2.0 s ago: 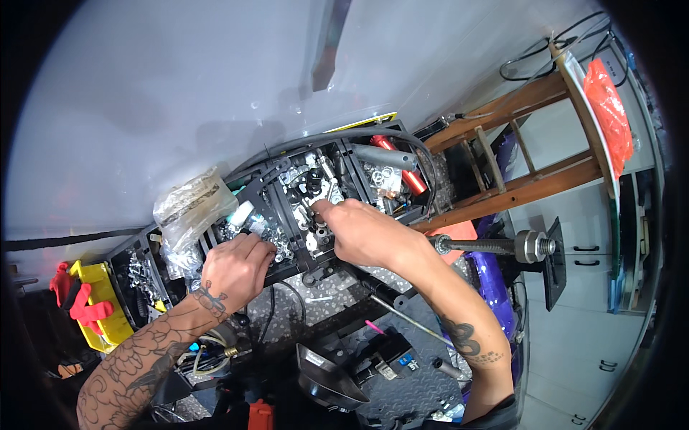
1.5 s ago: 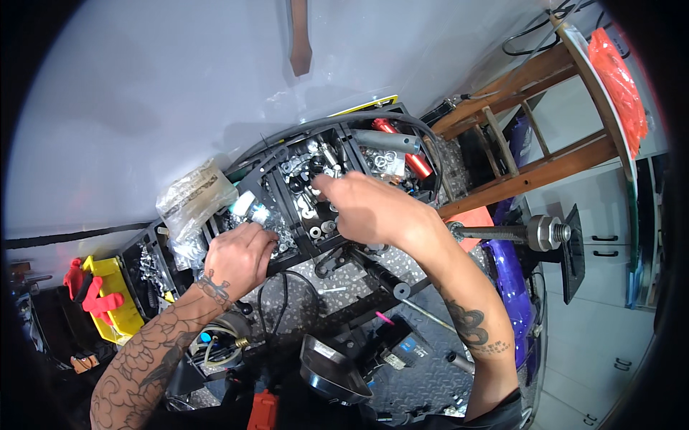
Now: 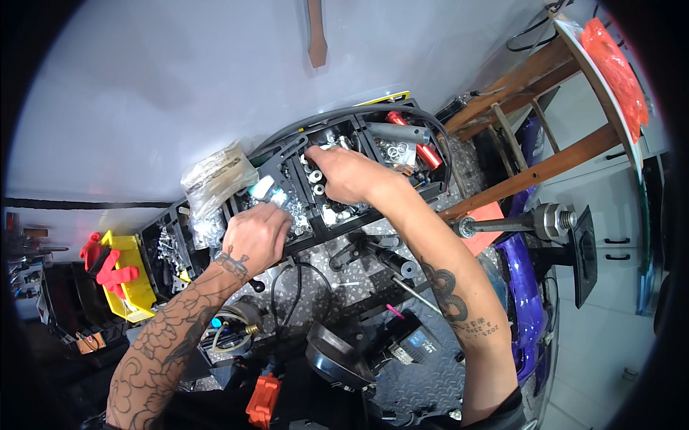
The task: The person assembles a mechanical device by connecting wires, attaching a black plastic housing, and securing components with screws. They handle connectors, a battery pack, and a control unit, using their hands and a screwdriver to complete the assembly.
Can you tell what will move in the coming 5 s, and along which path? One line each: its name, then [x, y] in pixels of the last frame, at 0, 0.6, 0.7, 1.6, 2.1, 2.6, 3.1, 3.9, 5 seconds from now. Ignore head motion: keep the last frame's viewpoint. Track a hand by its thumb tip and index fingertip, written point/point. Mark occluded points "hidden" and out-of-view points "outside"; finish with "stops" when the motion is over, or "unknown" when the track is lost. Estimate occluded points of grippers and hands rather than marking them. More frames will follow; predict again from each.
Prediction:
left hand: [285, 225]/[284, 223] [287, 226]/[285, 223] [290, 226]/[286, 223] [291, 230]/[287, 230] [291, 231]/[288, 227] [294, 224]/[292, 220] [295, 222]/[294, 218] [287, 215]/[290, 208] [298, 406]/[305, 402]
right hand: [335, 179]/[316, 157] [341, 172]/[324, 154] [341, 161]/[321, 141] [357, 176]/[332, 149] [368, 171]/[339, 145] [367, 146]/[353, 137] [358, 155]/[350, 152] [350, 152]/[346, 152] outside

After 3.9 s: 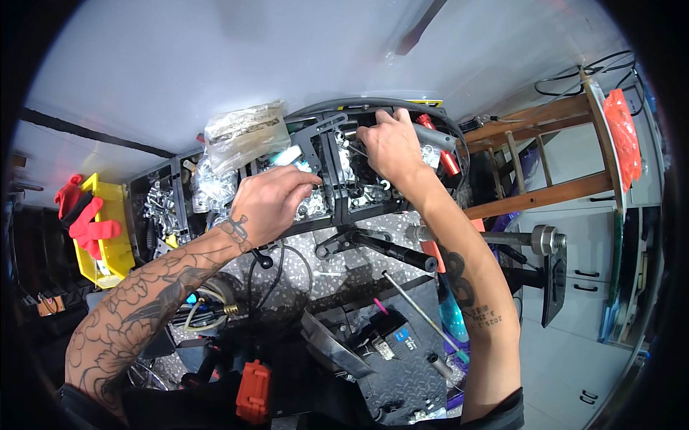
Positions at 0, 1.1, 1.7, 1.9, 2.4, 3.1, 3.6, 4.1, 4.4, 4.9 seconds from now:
left hand: [308, 190]/[313, 184] [325, 396]/[327, 392] unknown
right hand: [373, 143]/[367, 143] outside unknown

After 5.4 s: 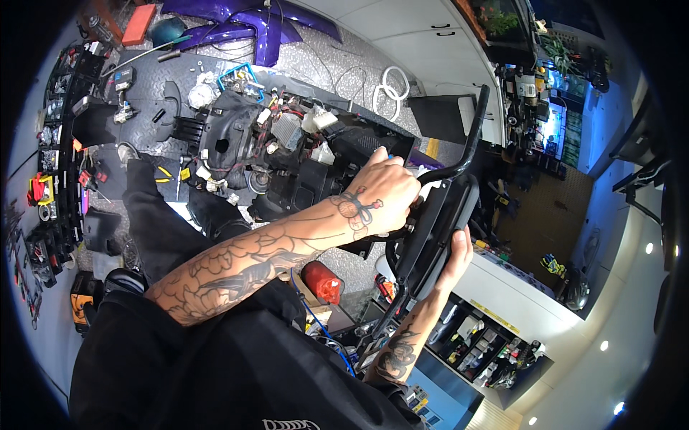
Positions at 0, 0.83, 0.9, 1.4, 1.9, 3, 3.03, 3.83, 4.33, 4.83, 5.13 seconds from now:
left hand: [399, 211]/[402, 202] [391, 223]/[405, 208] [389, 228]/[406, 209] [409, 207]/[408, 200] [418, 209]/[413, 202] [395, 199]/[393, 189] [394, 199]/[392, 189] [280, 241]/[288, 235] [367, 235]/[366, 237] [365, 212]/[364, 206] [368, 206]/[361, 193]
right hand: [453, 230]/[452, 212] [458, 229]/[451, 211] [460, 230]/[452, 212] [462, 230]/[453, 215] [467, 235]/[455, 219] [434, 216]/[443, 204] [434, 216]/[443, 205] [363, 327]/[360, 307] [390, 249]/[391, 244] [366, 255]/[377, 248] [356, 246]/[365, 239]

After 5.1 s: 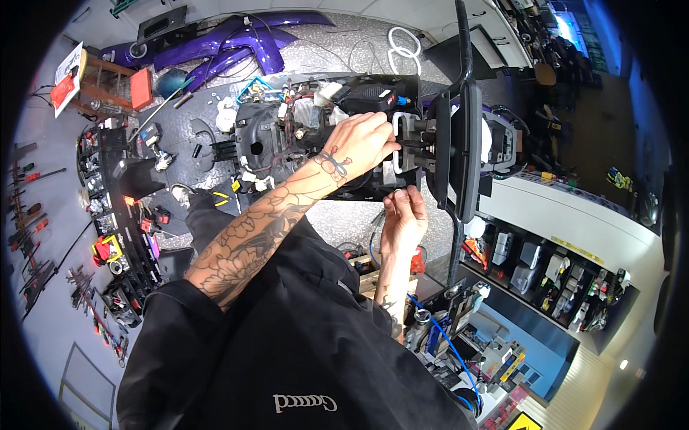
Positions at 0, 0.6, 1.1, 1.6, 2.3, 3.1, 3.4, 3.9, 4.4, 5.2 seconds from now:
small metal bolt: hidden hidden hidden hidden [420, 162] [428, 168] [436, 164] [435, 164] [439, 166] [442, 168]
left hand: [396, 149]/[384, 139] [384, 162]/[371, 143] [381, 164]/[372, 144] [375, 150]/[370, 140] [414, 162]/[415, 161] [423, 170]/[419, 166] [434, 166]/[430, 166] [428, 168]/[426, 163] [432, 171]/[437, 167] [436, 167]/[441, 167]
right hand: [401, 193]/[409, 185] [389, 184]/[396, 175] [369, 176]/[373, 159] [427, 179]/[429, 174] [432, 175]/[431, 165] [458, 195]/[456, 174] [457, 213]/[453, 192] [456, 206]/[450, 188] [453, 211]/[450, 192] [476, 136]/[489, 121]

